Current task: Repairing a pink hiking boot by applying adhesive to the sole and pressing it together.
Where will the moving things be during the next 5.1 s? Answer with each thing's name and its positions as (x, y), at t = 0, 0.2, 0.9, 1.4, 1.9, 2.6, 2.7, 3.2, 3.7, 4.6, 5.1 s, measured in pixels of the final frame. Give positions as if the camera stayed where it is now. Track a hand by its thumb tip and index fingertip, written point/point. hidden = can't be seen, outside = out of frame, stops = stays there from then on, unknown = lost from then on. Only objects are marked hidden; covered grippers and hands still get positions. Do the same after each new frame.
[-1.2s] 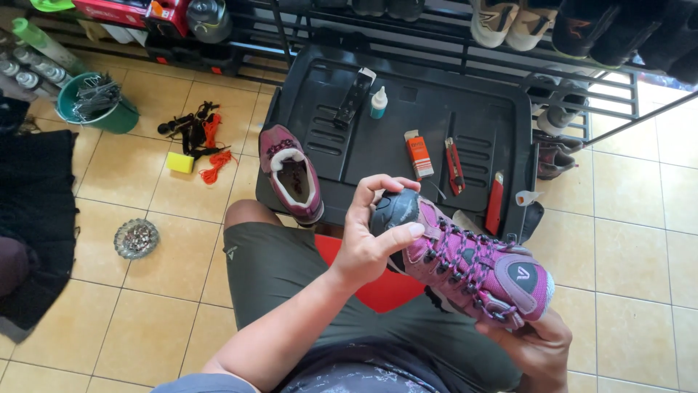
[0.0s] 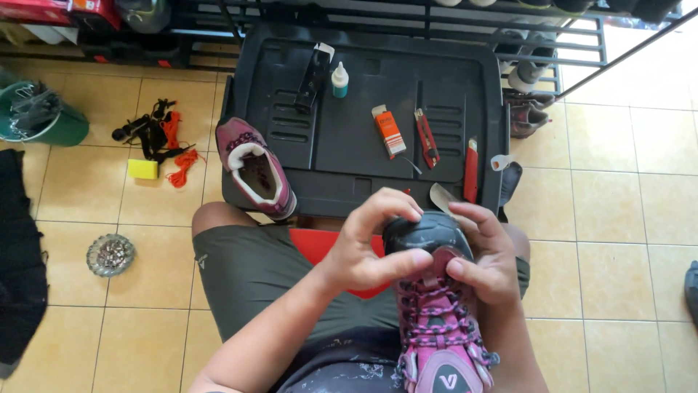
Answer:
pink hiking boot: (438, 311) (437, 313) (438, 316) (441, 320) (442, 315) (425, 264) (422, 261) (385, 216) (323, 177) (333, 154) (382, 155)
pink hiking boot: (254, 169) (254, 169) (254, 169) (254, 169) (254, 169) (254, 169) (254, 169) (254, 169) (277, 178) (285, 174) (314, 181)
left hand: (424, 261)/(415, 216) (431, 261)/(421, 229) (431, 264)/(416, 231) (435, 271)/(421, 246) (414, 276)/(396, 176) (384, 216)/(374, 184) (375, 202)/(363, 179) (255, 169)/(218, 157) (279, 196)/(260, 182) (284, 183)/(273, 182) (283, 187)/(336, 173)
right hand: (450, 269)/(456, 206) (446, 275)/(453, 213) (451, 278)/(465, 221) (447, 287)/(463, 238) (445, 281)/(464, 209) (489, 229)/(475, 218) (497, 249)/(478, 234) (408, 266)/(426, 247) (331, 221)/(345, 203) (316, 221)/(319, 200) (352, 230)/(360, 206)

